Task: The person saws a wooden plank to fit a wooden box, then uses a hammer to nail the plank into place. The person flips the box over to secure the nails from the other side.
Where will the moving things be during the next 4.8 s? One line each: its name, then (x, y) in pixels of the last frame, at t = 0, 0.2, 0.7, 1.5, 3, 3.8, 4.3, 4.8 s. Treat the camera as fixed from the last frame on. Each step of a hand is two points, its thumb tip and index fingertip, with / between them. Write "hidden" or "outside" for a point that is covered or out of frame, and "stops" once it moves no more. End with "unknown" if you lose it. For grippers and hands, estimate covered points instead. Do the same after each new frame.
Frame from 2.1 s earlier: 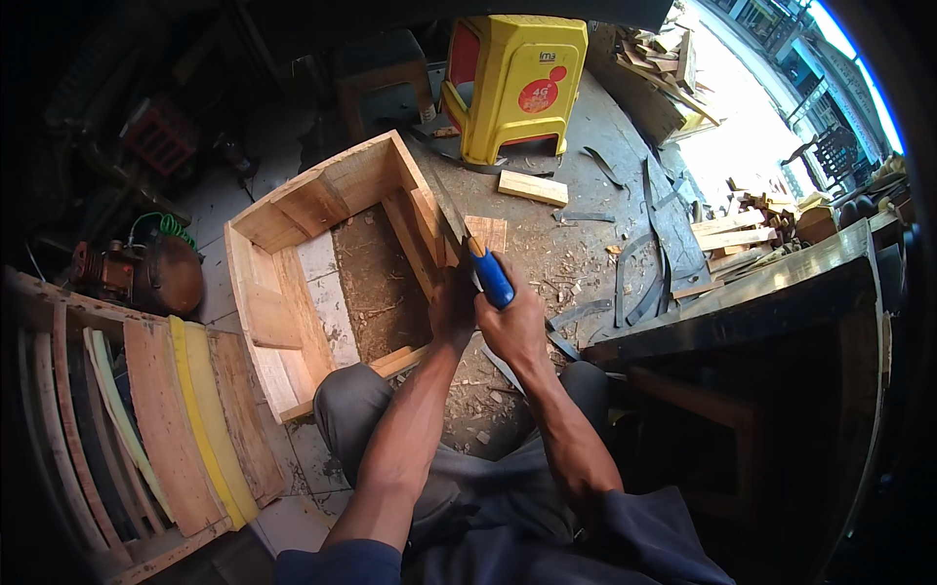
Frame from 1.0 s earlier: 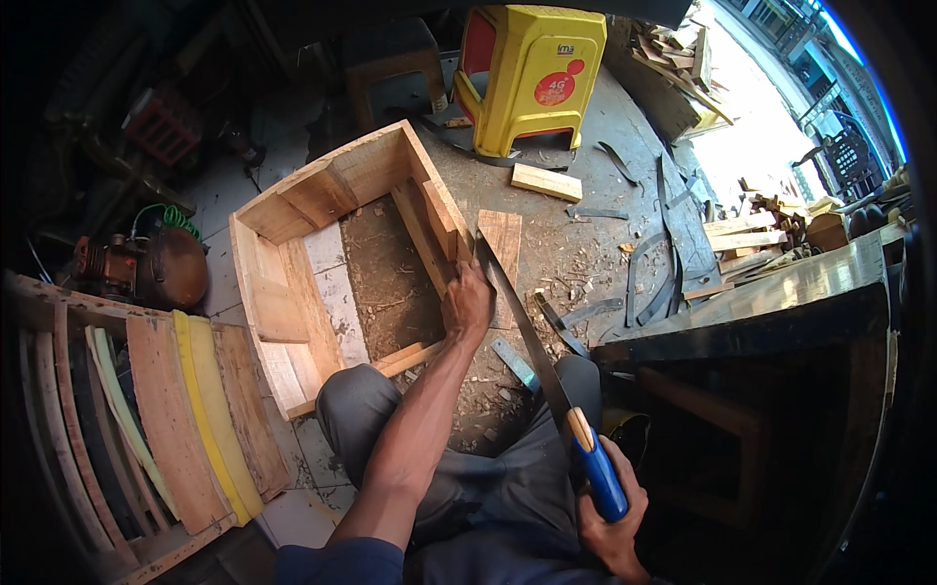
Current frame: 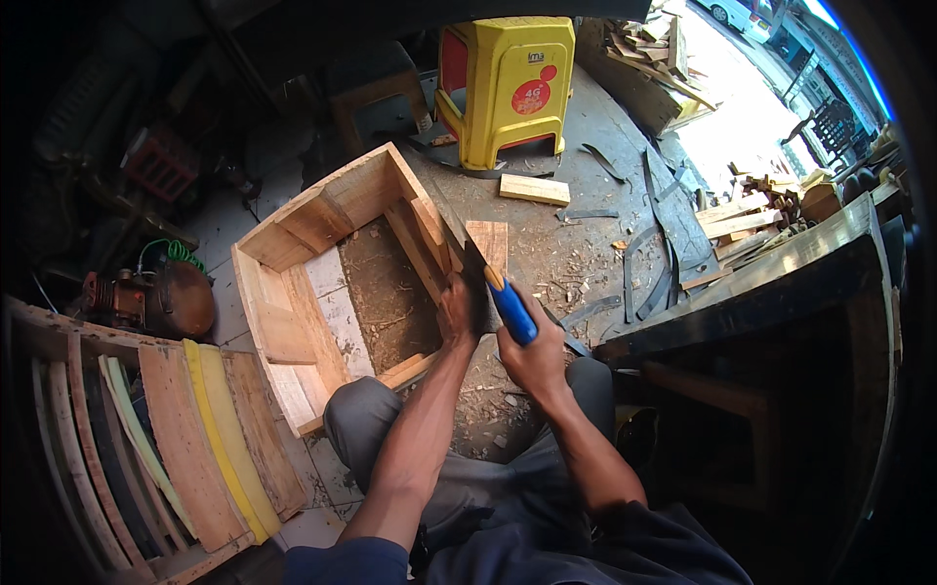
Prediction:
hand saw with blue handle: (485, 266) (523, 366) (533, 380) (499, 326) (499, 292) (533, 376) (492, 289) (473, 258)
right hand: (506, 328)/(514, 284) (549, 445)/(557, 392) (557, 456)/(571, 406) (523, 396)/(533, 344) (519, 359)/(531, 312) (556, 448)/(569, 400) (511, 355)/(518, 313) (485, 313)/(498, 270)

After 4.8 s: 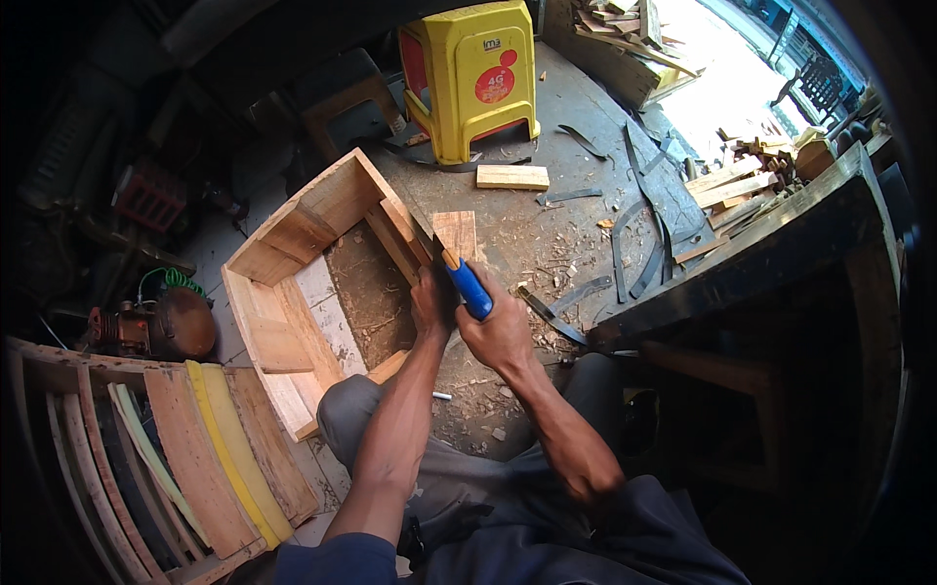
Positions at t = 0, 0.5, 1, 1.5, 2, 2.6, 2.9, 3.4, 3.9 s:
hand saw with blue handle: (445, 252) (462, 299) (511, 378) (531, 408) (506, 366) (464, 292) (476, 305) (464, 278) (481, 332)
left hand: (444, 268)/(439, 276) (431, 269)/(430, 275) (432, 267)/(429, 277) (430, 264)/(430, 278) (425, 261)/(426, 272) (434, 260)/(432, 266) (433, 261)/(435, 268) (438, 262)/(433, 271) (426, 264)/(419, 272)
right hand: (462, 306)/(472, 261) (489, 371)/(493, 323) (545, 459)/(549, 410) (558, 489)/(570, 442) (528, 439)/(537, 389) (496, 384)/(502, 335) (496, 379)/(505, 329) (487, 365)/(494, 313) (500, 406)/(508, 358)

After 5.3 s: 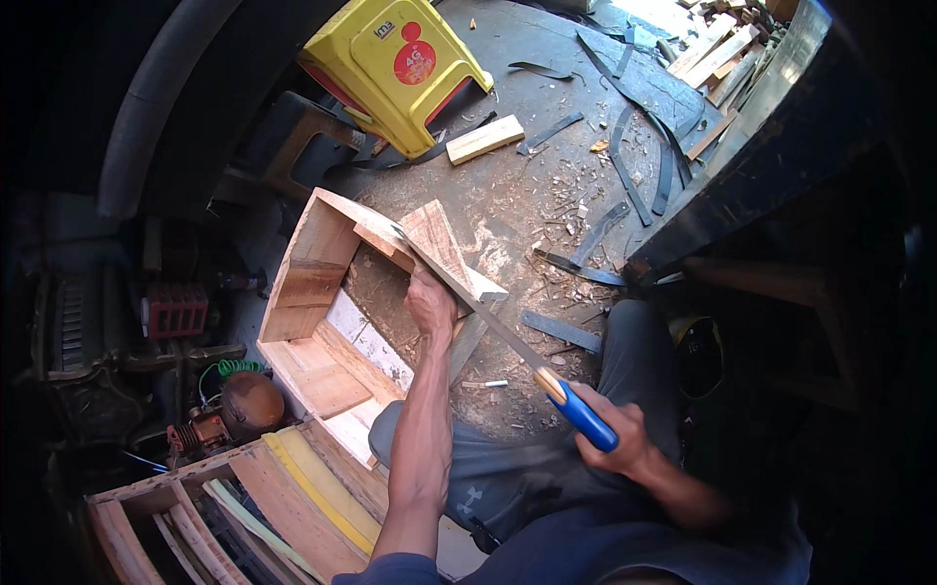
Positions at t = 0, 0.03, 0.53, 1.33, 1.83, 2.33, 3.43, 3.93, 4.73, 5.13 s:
hand saw with blue handle: (527, 358) (500, 330) (452, 267) (476, 293) (439, 252) (442, 265) (546, 387) (501, 333) (542, 380) (564, 399)
right hand: (562, 412)/(560, 363) (551, 399)/(547, 349) (517, 361)/(507, 312) (521, 363)/(513, 313) (498, 344)/(491, 293) (497, 351)/(489, 302) (587, 436)/(580, 393) (548, 390)/(542, 342) (579, 428)/(577, 386) (597, 450)/(595, 410)

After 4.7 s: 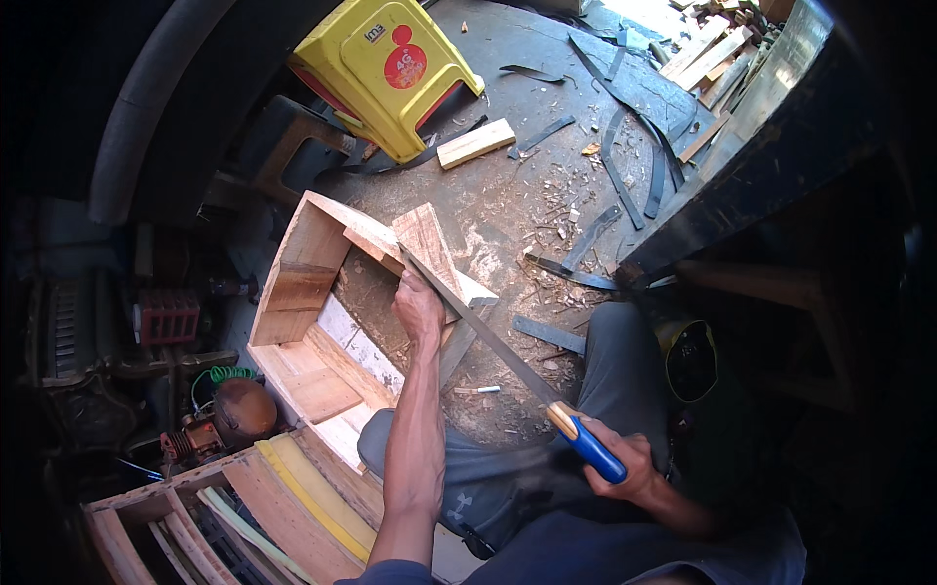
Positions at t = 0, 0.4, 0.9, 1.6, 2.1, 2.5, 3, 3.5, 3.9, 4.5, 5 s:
hand saw with blue handle: (537, 389) (559, 408) (515, 354) (533, 381) (559, 403) (554, 387) (552, 392) (492, 328) (522, 364) (436, 272) (473, 323)
right hand: (575, 437)/(573, 396) (593, 459)/(591, 419) (551, 409)/(543, 362) (573, 436)/(567, 393) (589, 452)/(584, 411) (578, 430)/(568, 392) (588, 441)/(578, 397) (544, 383)/(533, 336) (560, 407)/(553, 362) (503, 360)/(493, 312) (537, 391)/(524, 343)

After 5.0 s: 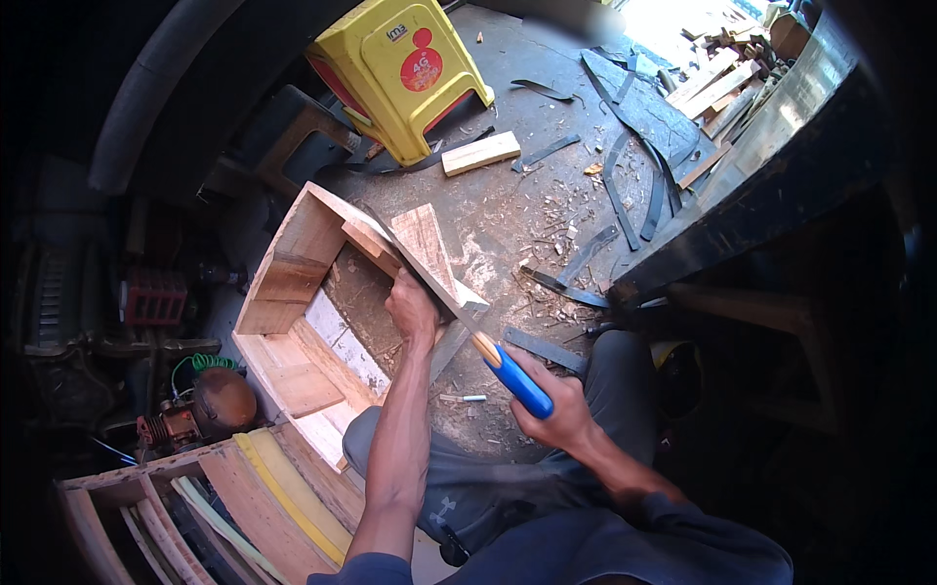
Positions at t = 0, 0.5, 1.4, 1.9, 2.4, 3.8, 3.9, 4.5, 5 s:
hand saw with blue handle: (471, 331) (526, 389) (548, 411) (531, 395) (516, 371) (419, 249) (415, 275) (501, 355) (478, 336)
left hand: (408, 265)/(420, 278) (410, 267)/(419, 279) (410, 266)/(422, 279) (408, 268)/(418, 280) (412, 258)/(423, 269) (432, 255)/(439, 269) (417, 262)/(432, 275) (446, 288)/(444, 290) (455, 294)/(448, 291)
right hand: (529, 402)/(521, 353) (558, 443)/(552, 395) (577, 466)/(575, 420) (565, 446)/(559, 398) (555, 442)/(555, 394) (478, 313)/(467, 264) (484, 341)/(471, 287) (541, 440)/(521, 351) (524, 400)/(498, 314)

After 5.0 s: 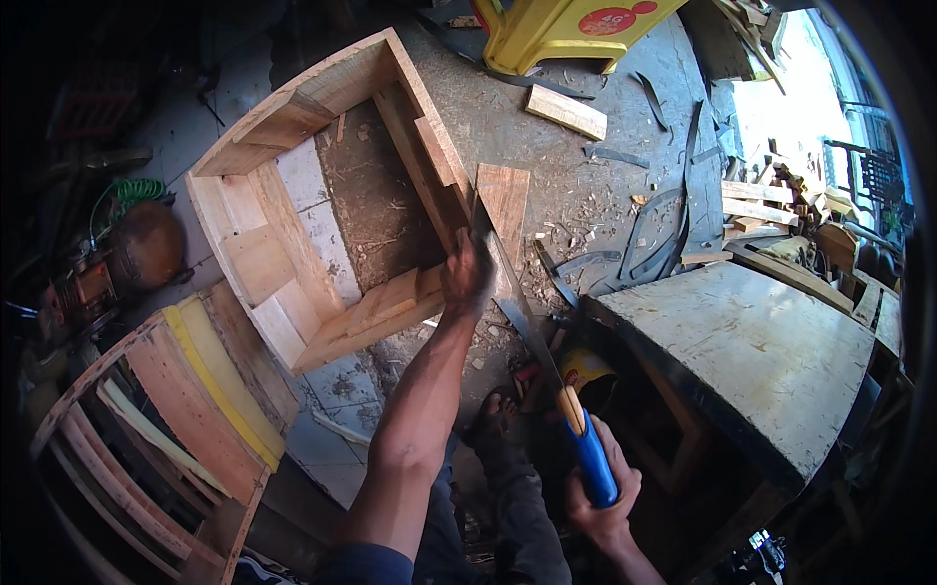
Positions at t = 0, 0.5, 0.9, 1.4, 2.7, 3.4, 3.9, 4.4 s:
hand saw with blue handle: (556, 379) (539, 296) (555, 352) (534, 293) (545, 353) (541, 387) (526, 286) (560, 404)
left hand: (480, 242)/(470, 229) (482, 234)/(477, 228) (473, 230)/(469, 229) (479, 228)/(476, 223) (476, 233)/(467, 222) (472, 231)/(464, 225) (477, 221)/(467, 221) (470, 217)/(466, 227)
right hand: (572, 443)/(591, 388) (549, 385)/(564, 333) (564, 423)/(581, 368) (543, 379)/(560, 327) (551, 421)/(575, 373) (546, 463)/(567, 414) (524, 362)/(549, 307) (571, 492)/(594, 438)

